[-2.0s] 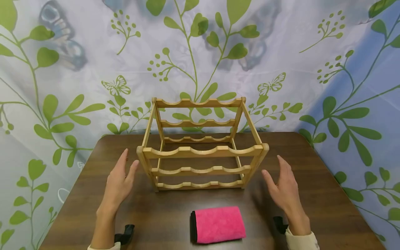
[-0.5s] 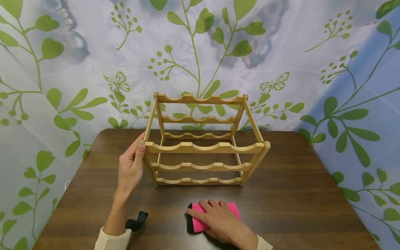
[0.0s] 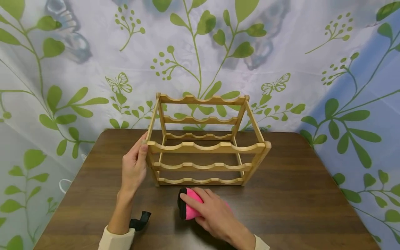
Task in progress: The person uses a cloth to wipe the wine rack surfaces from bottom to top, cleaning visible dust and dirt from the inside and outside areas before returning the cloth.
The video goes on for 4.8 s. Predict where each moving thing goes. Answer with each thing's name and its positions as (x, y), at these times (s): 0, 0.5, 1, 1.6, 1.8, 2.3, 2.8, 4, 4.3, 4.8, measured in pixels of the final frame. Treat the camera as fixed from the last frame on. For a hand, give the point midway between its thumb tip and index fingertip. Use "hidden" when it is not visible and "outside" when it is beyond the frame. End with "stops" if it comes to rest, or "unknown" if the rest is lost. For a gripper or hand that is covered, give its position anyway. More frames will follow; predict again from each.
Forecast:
pink cloth with black trim: (199, 205) (180, 164) (171, 155) (177, 151) (182, 151) (195, 148) (208, 147) (238, 152) (245, 151) (241, 149)
right hand: (190, 207) (167, 165) (158, 156) (166, 150) (172, 150) (192, 147) (207, 145) (245, 145) (254, 142) (242, 147)

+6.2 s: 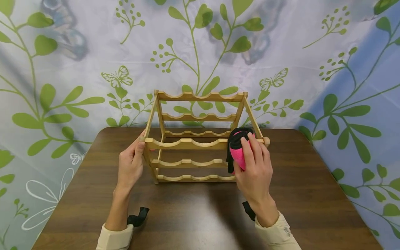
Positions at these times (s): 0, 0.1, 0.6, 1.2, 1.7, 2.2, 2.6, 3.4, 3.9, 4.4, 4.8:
pink cloth with black trim: (241, 149) (233, 152) (171, 172) (169, 165) (172, 166) (179, 166) (187, 164) (211, 165) (227, 170) (235, 167) (234, 166)
right hand: (240, 147) (234, 152) (170, 175) (160, 169) (165, 166) (172, 168) (183, 165) (211, 164) (232, 161) stops

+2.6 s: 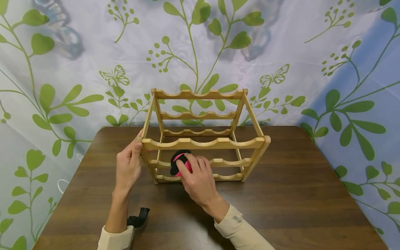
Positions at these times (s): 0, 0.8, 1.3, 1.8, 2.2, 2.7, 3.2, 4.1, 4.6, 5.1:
pink cloth with black trim: (186, 165) (210, 165) (226, 170) (235, 167) (233, 166) (217, 171) (169, 185) (187, 192) (192, 192) (201, 193)
wooden wine rack: (201, 136) (201, 137) (201, 136) (201, 136) (201, 136) (202, 136) (202, 136) (206, 146) stops
left hand: (143, 136) (143, 137) (142, 137) (143, 138) (143, 137) (144, 137) (145, 137) (145, 149) (148, 151) (148, 154)
right hand: (181, 166) (210, 164) (232, 161) (236, 161) (235, 162) (219, 162) (170, 186) (176, 192) (180, 192) (189, 194)

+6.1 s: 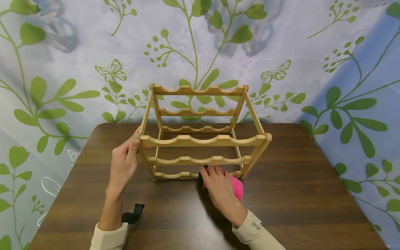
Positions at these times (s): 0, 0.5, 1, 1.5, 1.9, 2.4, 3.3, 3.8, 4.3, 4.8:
pink cloth with black trim: (221, 182) (229, 181) (239, 182) (231, 184) (224, 180) (238, 170) (265, 151) (263, 156) (253, 176) (248, 180)
left hand: (145, 141) (144, 137) (142, 134) (144, 136) (145, 140) (144, 139) (142, 135) (215, 141) (236, 147) (237, 147)
right hand: (211, 179) (226, 174) (233, 175) (224, 179) (224, 180) unknown

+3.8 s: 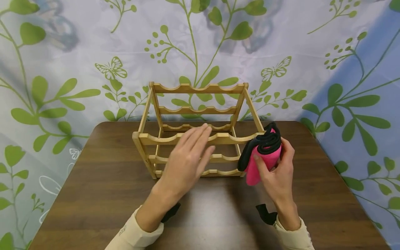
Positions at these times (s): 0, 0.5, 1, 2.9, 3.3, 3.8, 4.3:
pink cloth with black trim: (262, 153) (252, 173) (247, 178) (261, 150) (257, 154) (251, 145) (252, 140)
wooden wine rack: (199, 131) (202, 135) (202, 135) (198, 137) (196, 139) stops
left hand: (213, 138) (235, 144) (236, 143) (219, 147) (215, 150) (207, 155) (200, 157)
right hand: (269, 148) (258, 163) (253, 170) (268, 153) (262, 151) (256, 132) (257, 127)

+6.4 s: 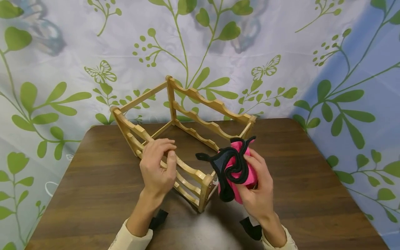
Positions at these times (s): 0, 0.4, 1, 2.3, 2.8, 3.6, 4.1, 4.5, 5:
pink cloth with black trim: (234, 169) (280, 140) (249, 134) (230, 169) (227, 178) (188, 193) (190, 191) (207, 185) (214, 185)
left hand: (176, 151) (217, 178) (211, 180) (178, 174) (167, 170) (161, 169) (162, 168) stops
right hand: (243, 164) (288, 131) (255, 128) (234, 160) (232, 170) (174, 201) (179, 198) (198, 192) (208, 190)

